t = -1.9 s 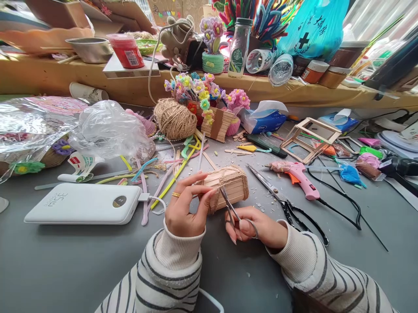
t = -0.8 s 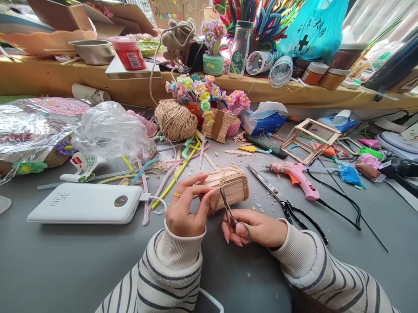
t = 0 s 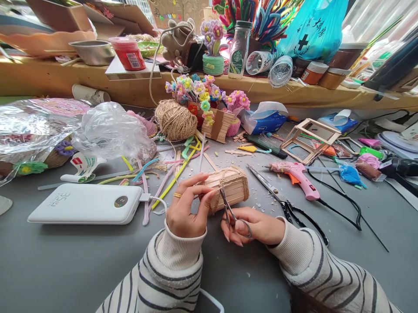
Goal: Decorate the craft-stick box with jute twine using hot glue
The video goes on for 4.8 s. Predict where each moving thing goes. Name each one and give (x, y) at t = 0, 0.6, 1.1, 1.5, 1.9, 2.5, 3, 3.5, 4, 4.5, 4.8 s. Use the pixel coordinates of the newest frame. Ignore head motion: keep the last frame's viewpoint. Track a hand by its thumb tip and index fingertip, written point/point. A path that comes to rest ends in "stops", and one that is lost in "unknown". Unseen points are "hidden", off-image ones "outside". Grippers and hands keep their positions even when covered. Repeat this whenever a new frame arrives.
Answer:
small silver scissors: (229, 210) (228, 208) (227, 207) (227, 207) (227, 207) (227, 207) (227, 208) (264, 191) (273, 183) hidden hidden
left hand: (209, 192)/(210, 191) (210, 192)/(211, 192) (209, 192)/(211, 192) (210, 191)/(211, 192) (209, 191)/(210, 192) (209, 192)/(211, 193) (209, 192)/(210, 192) (203, 191)/(200, 180) (224, 195)/(200, 176) stops
right hand: (235, 225)/(229, 240) (231, 225)/(232, 236) (223, 221)/(233, 237) (223, 220)/(233, 236) (223, 222)/(235, 238) (225, 220)/(236, 236) (225, 223)/(235, 236) (255, 203)/(268, 211) (272, 190)/(276, 193) (260, 183)/(250, 190) (246, 183)/(241, 196)

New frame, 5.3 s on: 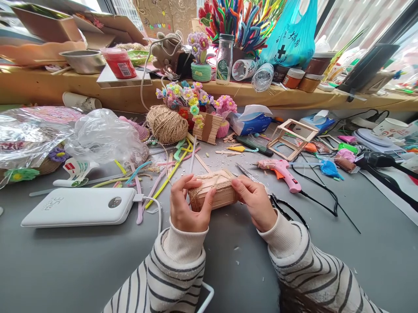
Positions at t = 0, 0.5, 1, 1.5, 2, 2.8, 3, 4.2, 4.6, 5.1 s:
craft-stick box: (214, 190) (214, 192) (213, 192) (214, 189) (214, 183) (223, 175) (227, 173) (214, 180) stops
left hand: (213, 191)/(192, 175) (214, 193)/(191, 177) (217, 192)/(192, 176) (215, 180)/(188, 165) (211, 168)/(184, 154) (184, 163)/(182, 169) (177, 166)/(181, 167) (209, 196)/(211, 195) (216, 197)/(219, 194) (219, 200)/(222, 198)
right hand: (231, 180)/(231, 194) (228, 184)/(231, 196) (229, 184)/(233, 197) (236, 174)/(232, 188) (244, 172)/(241, 170) (247, 171)/(245, 180) (251, 170)/(251, 179) (231, 188)/(231, 191) (230, 190)/(233, 184) (227, 202)/(226, 193)

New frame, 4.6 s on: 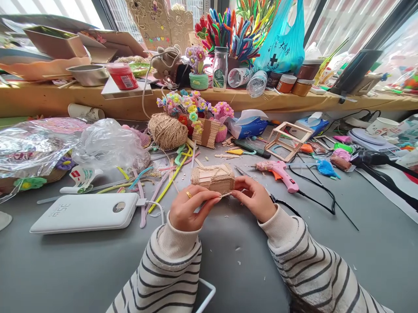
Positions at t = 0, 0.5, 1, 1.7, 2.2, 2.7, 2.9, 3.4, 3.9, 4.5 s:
ball of jute twine: (168, 131) (168, 131) (168, 131) (168, 131) (168, 131) (168, 131) (168, 131) (168, 131) (167, 129) (156, 128)
strand of jute twine: (226, 195) (225, 199) (225, 196) (223, 201) (222, 206) (222, 199) (219, 195) (195, 221) (189, 231) (183, 231)
left hand: (216, 199)/(219, 196) (219, 201)/(222, 199) (214, 199)/(218, 199) (187, 198)/(187, 195) (214, 209)/(217, 206) (203, 203)/(204, 198) (189, 191)/(193, 191) (163, 165)/(169, 163) (167, 143)/(182, 134) (152, 127)/(154, 114)
right hand: (230, 192)/(232, 186) (227, 203)/(225, 194) (239, 192)/(240, 197) (273, 169)/(271, 178) (230, 202)/(226, 203) (242, 196)/(242, 200) (248, 194)/(248, 199) (222, 257)/(225, 259) (215, 289)/(222, 287) outside

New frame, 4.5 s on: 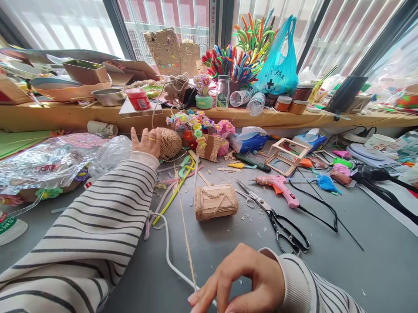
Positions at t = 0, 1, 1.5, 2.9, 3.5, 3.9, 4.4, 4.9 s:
strand of jute twine: (187, 243) (211, 263) (215, 237) (225, 199) (224, 200) (224, 198) (224, 195) (224, 194)
left hand: (161, 143)/(164, 131) (207, 248)/(216, 247) (206, 218)/(192, 223) (222, 214)/(223, 205) (213, 204)/(219, 201) (209, 206)/(218, 201) (207, 205)/(218, 199) (211, 204)/(219, 198)
right hand: outside (241, 275)/(241, 280) (234, 226)/(237, 230) (233, 198)/(233, 201) (231, 202)/(233, 200) (231, 200)/(235, 188) (232, 198)/(230, 196) (229, 202)/(230, 196)

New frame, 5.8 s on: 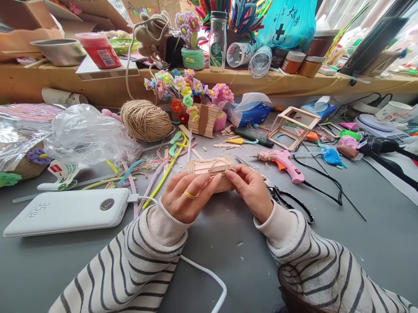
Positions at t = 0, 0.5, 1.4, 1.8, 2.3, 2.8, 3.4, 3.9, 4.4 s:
left hand: (206, 183)/(220, 180) (213, 186)/(225, 180) (214, 188)/(228, 179) (216, 189)/(228, 179) (208, 187)/(219, 176) (201, 185)/(208, 182) (193, 189)/(209, 185) (205, 188)/(218, 185) (208, 192)/(220, 182)
right hand: (226, 172)/(227, 177) (227, 171)/(229, 179) (228, 170)/(229, 179) (240, 166)/(237, 184) (228, 173)/(229, 178) (229, 172)/(232, 179) (229, 173)/(233, 180) (229, 173)/(231, 179) (228, 172)/(228, 178)

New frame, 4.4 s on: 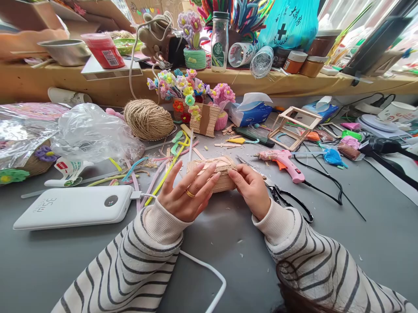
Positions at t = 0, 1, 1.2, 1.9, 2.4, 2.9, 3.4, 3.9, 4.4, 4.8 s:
pink hot glue gun: (282, 160) (282, 160) (282, 160) (281, 158) (286, 152) (266, 158) (260, 161) stops
left hand: (209, 190)/(221, 180) (205, 184)/(184, 150) (206, 184)/(185, 151) (209, 181)/(179, 153) (208, 179)/(182, 155) stops
right hand: (229, 171)/(229, 177) (234, 168)/(231, 179) (242, 165)/(236, 173) (273, 160)/(284, 163) (280, 160)/(290, 157) (257, 170)/(272, 161) (254, 172)/(266, 170) (253, 173)/(264, 170) (255, 173)/(264, 169) (257, 174)/(265, 168)

